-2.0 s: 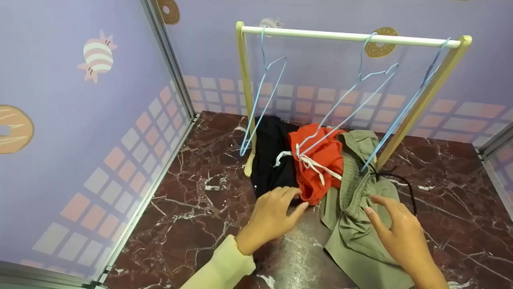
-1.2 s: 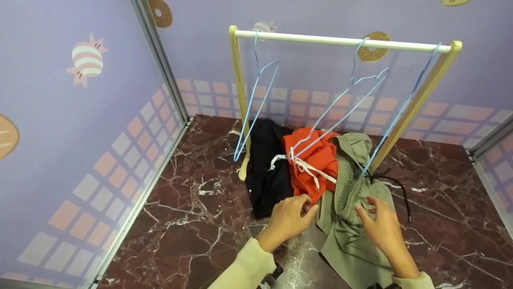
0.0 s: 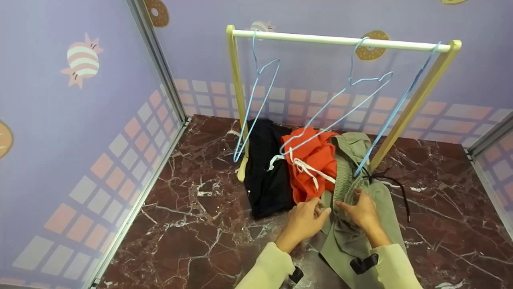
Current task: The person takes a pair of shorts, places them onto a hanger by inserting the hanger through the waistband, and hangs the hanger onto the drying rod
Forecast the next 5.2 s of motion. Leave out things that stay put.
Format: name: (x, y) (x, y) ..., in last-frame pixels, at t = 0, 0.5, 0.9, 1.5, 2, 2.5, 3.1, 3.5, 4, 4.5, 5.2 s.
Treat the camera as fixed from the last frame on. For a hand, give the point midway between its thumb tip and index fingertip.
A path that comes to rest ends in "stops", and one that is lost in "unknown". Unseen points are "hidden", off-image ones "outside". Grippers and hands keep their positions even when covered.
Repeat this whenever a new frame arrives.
olive green shorts: (353, 206) (357, 205) (359, 205) (361, 205) (361, 206) (362, 209) (361, 211) (360, 213) (359, 215) (359, 218) (359, 228)
left hand: (324, 204) (330, 206) (332, 207) (338, 207) (340, 208) (341, 204) (337, 204) (335, 199) (332, 197) (329, 195) (330, 192)
right hand: (344, 191) (350, 195) (349, 203) (350, 199) (348, 204) (350, 209) (350, 220) (351, 228) (356, 235) (367, 241) (383, 252)

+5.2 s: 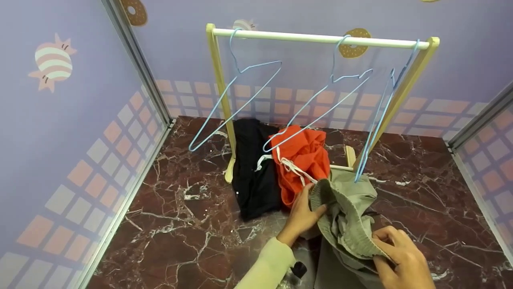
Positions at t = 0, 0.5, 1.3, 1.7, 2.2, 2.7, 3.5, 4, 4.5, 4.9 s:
olive green shorts: (346, 226) (348, 228) (350, 230) (348, 230) (342, 227) (336, 225) (332, 228) stops
left hand: (318, 190) (329, 187) (306, 183) (303, 180) (302, 176) (292, 183) (301, 189) stops
right hand: (369, 249) (374, 255) (390, 242) (388, 230) (381, 220) (371, 209) (356, 207) (351, 204) (359, 179) (360, 164)

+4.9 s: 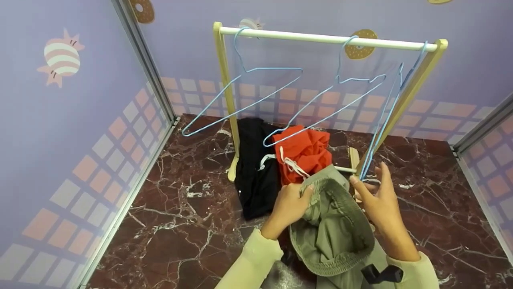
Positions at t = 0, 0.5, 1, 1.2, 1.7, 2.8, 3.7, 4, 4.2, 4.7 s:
blue wire hanger: (390, 112) (390, 112) (392, 108) (391, 108) (394, 107) (398, 99) (398, 114) (399, 119) (397, 124) (401, 135)
right hand: (364, 165) (360, 153) (369, 143) (373, 143) (382, 148) (386, 151) (391, 170) (392, 177) (392, 182) (395, 195)

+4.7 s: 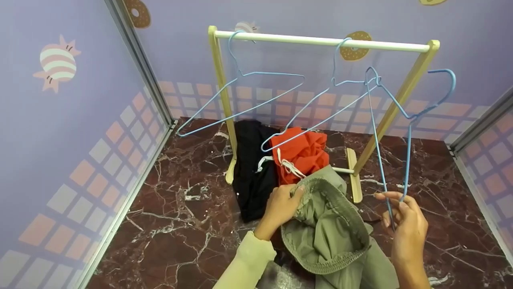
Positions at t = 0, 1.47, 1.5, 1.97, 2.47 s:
blue wire hanger: (394, 136) (383, 171) (383, 171) (377, 179) (371, 189)
left hand: (297, 190) (294, 182) (294, 181) (289, 179) (287, 175)
right hand: (391, 195) (393, 231) (394, 232) (394, 238) (394, 249)

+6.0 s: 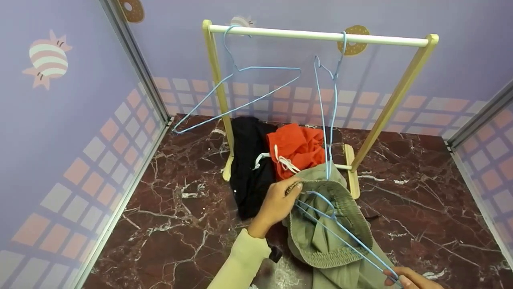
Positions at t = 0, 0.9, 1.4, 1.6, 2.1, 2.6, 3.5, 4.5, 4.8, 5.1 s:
blue wire hanger: (333, 226) (337, 221) (339, 220) (339, 220) (335, 221) (328, 218) (322, 211) (315, 208) (311, 205) (306, 200)
left hand: (301, 180) (319, 190) (329, 197) (331, 202) (332, 212) (322, 208) (315, 200) (307, 196) (301, 191) (301, 188)
right hand: (385, 268) (395, 261) (395, 260) (395, 259) (391, 258) (389, 263) (372, 238) (366, 235) (378, 237) (392, 240)

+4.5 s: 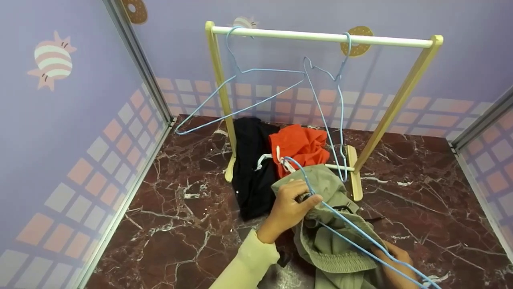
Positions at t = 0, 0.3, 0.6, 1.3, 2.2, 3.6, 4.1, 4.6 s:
olive green shorts: (333, 230) (337, 231) (342, 233) (355, 239) (356, 239) (350, 238) (349, 238) (344, 236)
blue wire hanger: (317, 210) (313, 206) (308, 202) (309, 202) (313, 208) (328, 213) (323, 210) (312, 203)
left hand: (310, 198) (304, 193) (303, 190) (302, 193) (307, 199) (319, 206) (315, 200) (310, 191)
right hand: (369, 238) (381, 240) (395, 243) (422, 225) (427, 215) (385, 208) (383, 211) (393, 217)

